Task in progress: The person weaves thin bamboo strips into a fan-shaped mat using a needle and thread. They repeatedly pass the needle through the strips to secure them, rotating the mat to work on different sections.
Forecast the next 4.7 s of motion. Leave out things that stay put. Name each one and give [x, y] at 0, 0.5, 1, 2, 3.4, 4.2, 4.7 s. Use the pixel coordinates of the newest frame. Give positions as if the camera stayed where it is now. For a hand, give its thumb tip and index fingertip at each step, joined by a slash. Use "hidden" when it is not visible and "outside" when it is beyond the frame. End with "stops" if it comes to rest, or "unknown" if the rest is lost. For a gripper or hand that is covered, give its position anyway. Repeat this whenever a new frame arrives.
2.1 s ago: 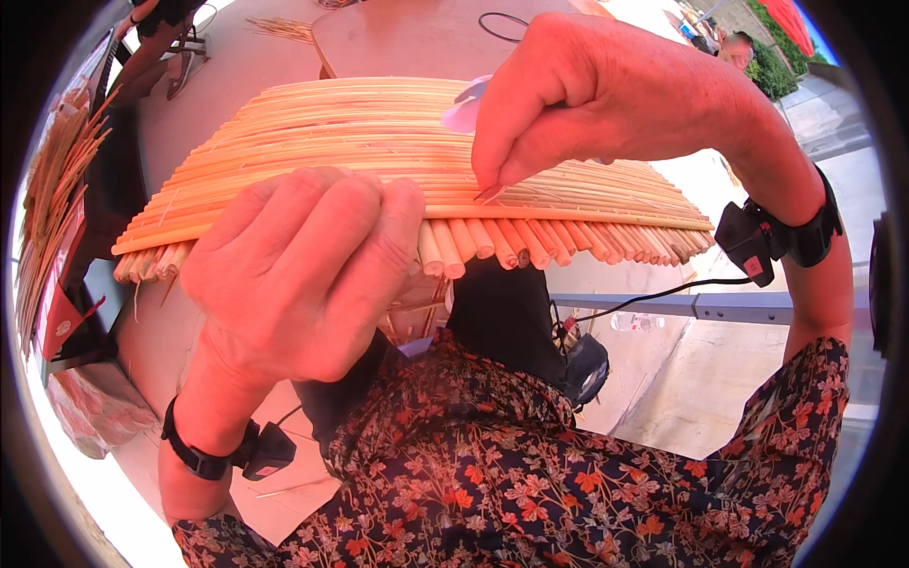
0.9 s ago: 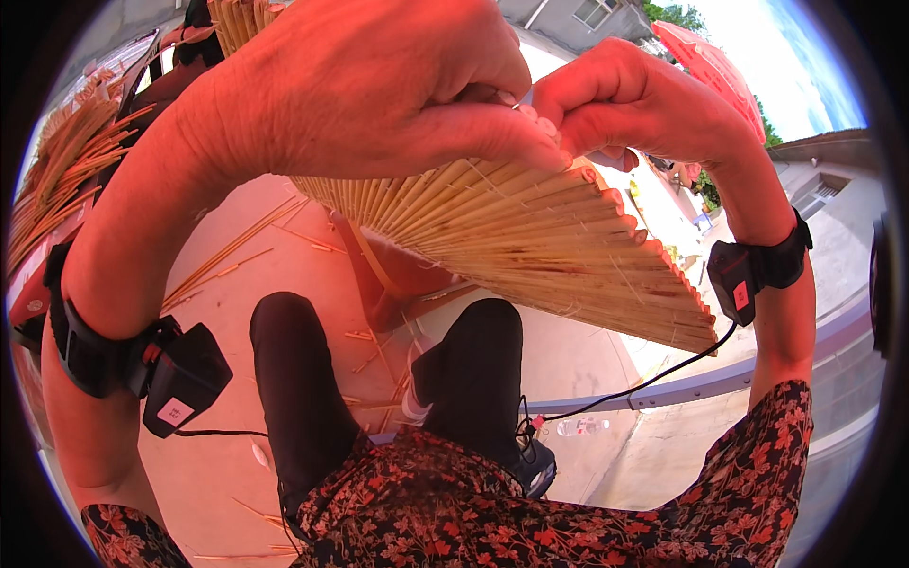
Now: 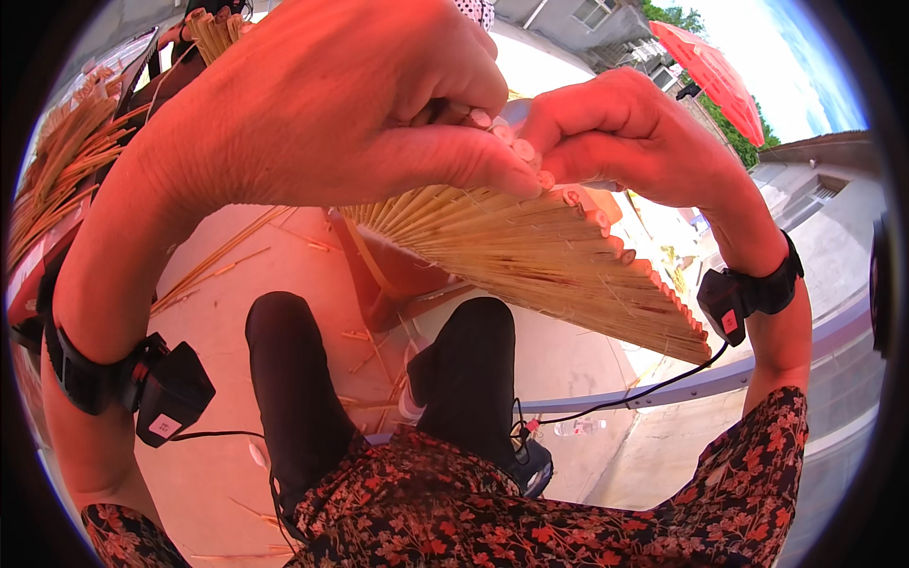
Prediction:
bamboo strip mat: [497, 239] [357, 294] [360, 375] [379, 331] [395, 325] [399, 331] [409, 336]
needle with white thread: [511, 210] [506, 366] [469, 397] [410, 440] [405, 467] [393, 426] [368, 445]
left hand: [493, 191]/[428, 124] [391, 427]/[375, 358] [364, 475]/[374, 457] [363, 485]/[343, 444] [377, 487]/[395, 474] [350, 451]/[382, 430] [359, 453]/[373, 410]
right hand: [546, 167]/[533, 173] [521, 389]/[511, 381] [506, 475]/[505, 465] [469, 432]/[440, 373] [410, 399]/[409, 380] [414, 417]/[404, 405] [388, 455]/[376, 433]

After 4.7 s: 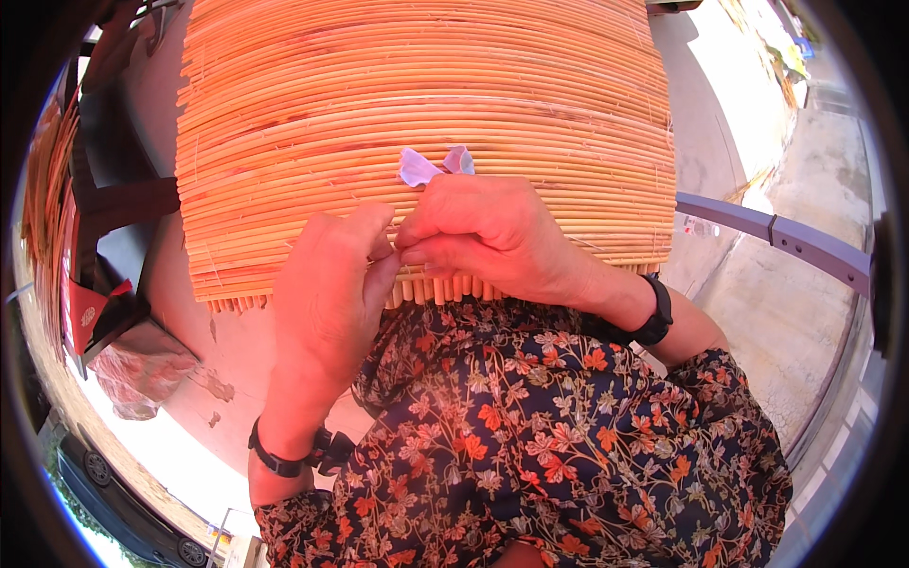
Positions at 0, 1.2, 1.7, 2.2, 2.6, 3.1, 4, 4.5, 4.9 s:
bamboo strip mat: [423, 121] [411, 151] [403, 153] [399, 153] [398, 153] [366, 152] [553, 13] outside outside
needle with white thread: [396, 248] [462, 254] [485, 228] [484, 228] [484, 228] [490, 270] hidden hidden hidden
left hand: [394, 258]/[387, 212] [382, 280]/[396, 268] [386, 284]/[401, 266] [389, 286]/[403, 265] [388, 289]/[402, 264] [383, 289]/[396, 258] outside unknown
right hand: [421, 256]/[403, 234] [515, 252]/[504, 250] [537, 277]/[479, 262] [538, 279]/[471, 262] [537, 281]/[470, 263] [534, 242]/[490, 245] outside unknown

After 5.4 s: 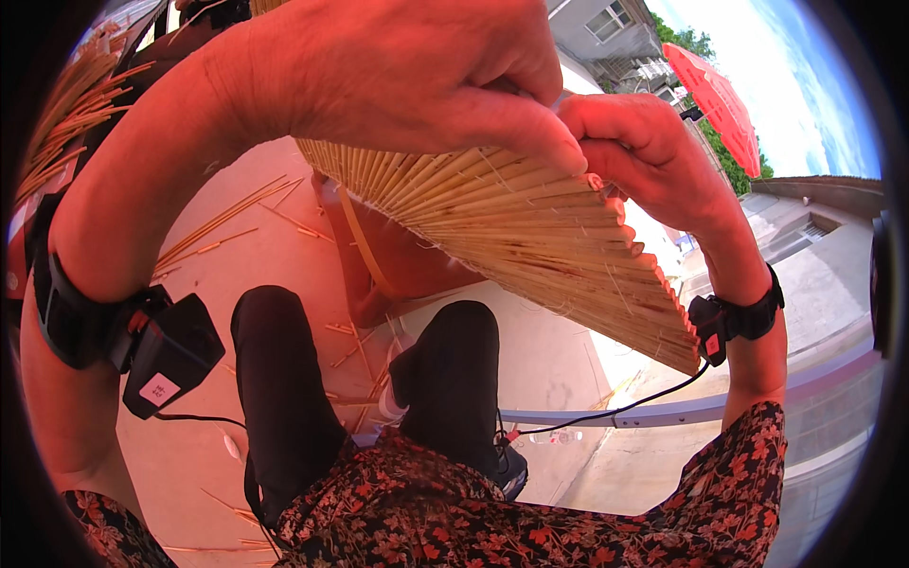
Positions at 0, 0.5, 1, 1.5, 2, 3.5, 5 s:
bamboo strip mat: [504, 216] [514, 233] [479, 226] [463, 193] [465, 284] [499, 296] [497, 301]
needle with white thread: hidden hidden [559, 195] [505, 205] [493, 330] [426, 351] hidden
left hand: [560, 168]/[451, 110] [508, 189]/[456, 125] [479, 211]/[447, 142] [439, 215]/[415, 142] [454, 352]/[452, 304] [480, 397]/[449, 347] [483, 388]/[453, 343]
right hand: [560, 158]/[548, 158] [565, 201]/[549, 159] [516, 268]/[527, 167] [473, 267]/[456, 151] [548, 511]/[535, 489] [403, 408]/[424, 370] [491, 377]/[456, 351]

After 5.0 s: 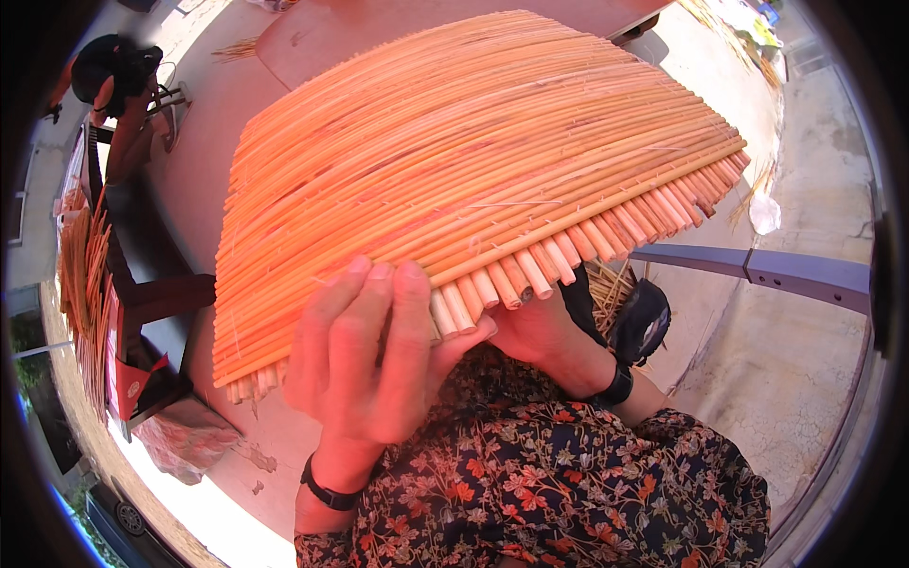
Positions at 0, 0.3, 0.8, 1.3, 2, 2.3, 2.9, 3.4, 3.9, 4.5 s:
bamboo strip mat: [454, 170] [456, 172] [461, 168] [463, 163] [288, 10] [276, 7] outside outside outside outside
needle with white thread: hidden hidden hidden hidden [366, 4] outside hidden outside outside outside
left hand: [477, 311]/[404, 272] [476, 309]/[401, 269] [476, 309]/[402, 264] [473, 307]/[394, 264] outside unknown
right hand: [518, 260]/[469, 232] [501, 261]/[483, 224] [545, 246]/[484, 255] [521, 262]/[500, 302] outside/[431, 4] outside outside outside outside outside

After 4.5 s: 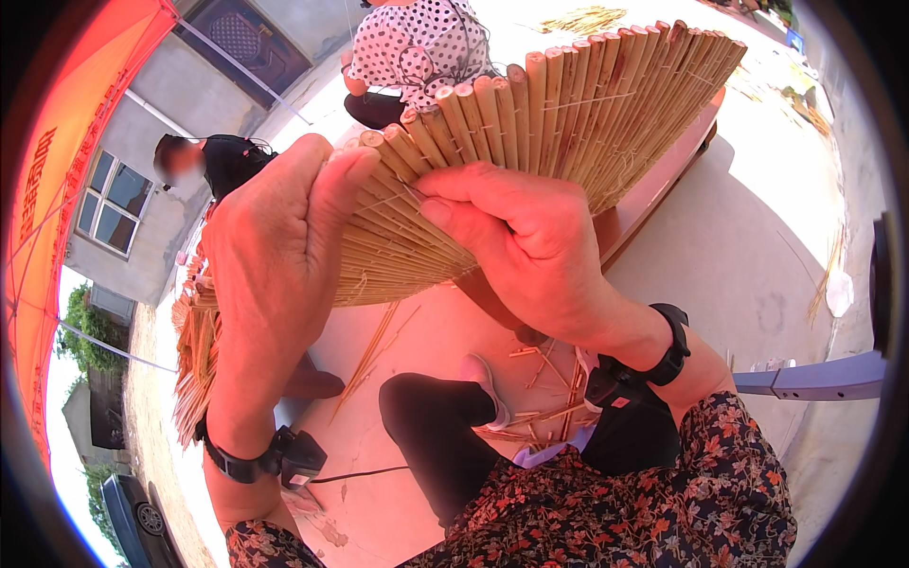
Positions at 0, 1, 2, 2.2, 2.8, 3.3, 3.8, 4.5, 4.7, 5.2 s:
bamboo strip mat: [476, 149] [483, 159] [548, 423] [536, 424] [534, 429] [523, 428] [534, 427] [534, 428] [530, 426] [541, 422]
needle with white thread: [411, 187] hidden hidden hidden hidden hidden hidden [648, 424] [644, 423] hidden
left hand: [361, 153]/[306, 204] [368, 163]/[310, 213] [503, 504]/[483, 489] [477, 497]/[479, 492] [482, 505]/[484, 496] [475, 504]/[476, 494] [473, 495]/[479, 494] [466, 498]/[463, 494] [463, 494]/[465, 490] [532, 526]/[476, 484]
right hand: [430, 213]/[431, 200] [448, 225]/[438, 219] [556, 515]/[546, 486] [557, 509]/[554, 487] [548, 521]/[543, 495] [552, 524]/[546, 496] [555, 529]/[550, 500] [550, 533]/[544, 504] [552, 528]/[547, 499] [545, 531]/[532, 513]

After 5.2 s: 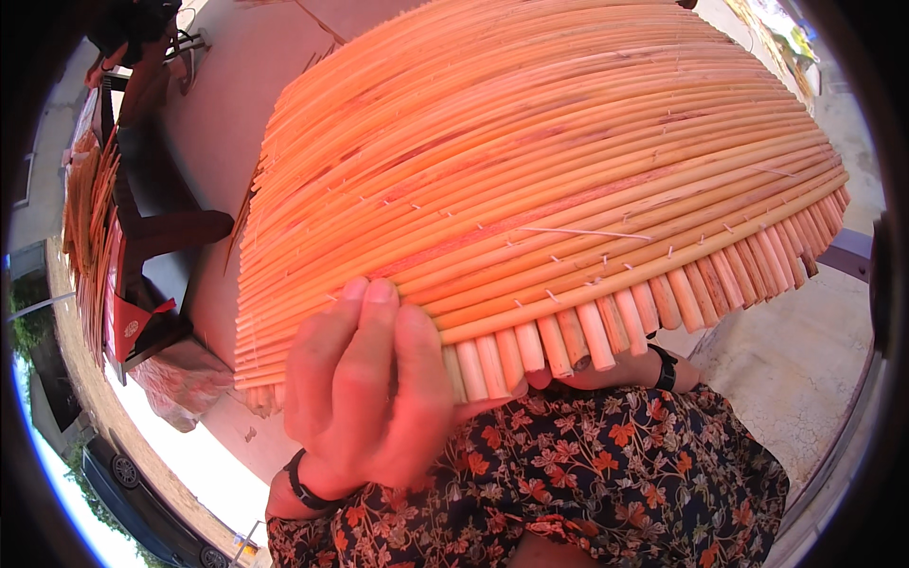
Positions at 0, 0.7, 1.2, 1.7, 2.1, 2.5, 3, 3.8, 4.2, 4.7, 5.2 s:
bamboo strip mat: [518, 170] [520, 172] [501, 169] [504, 174] [500, 177] [506, 175] [513, 174] [526, 140] [512, 69] [460, 109] [478, 152]
left hand: [509, 374]/[404, 296] [449, 335]/[422, 307] [424, 329]/[413, 307] [470, 353]/[413, 307] [420, 328]/[413, 313] [425, 330]/[410, 312] [479, 343]/[418, 312] [438, 342]/[322, 265] [406, 260]/[275, 200] [467, 269]/[365, 215] [491, 293]/[424, 252]
right hand: [494, 375]/[474, 349] [501, 366]/[483, 330] [519, 339]/[512, 305] [510, 339]/[505, 298] [521, 341]/[512, 300] [523, 338]/[512, 302] [524, 337]/[512, 302] [570, 309]/[518, 281] [576, 338]/[632, 401] [509, 281]/[503, 253] [528, 257]/[505, 262]

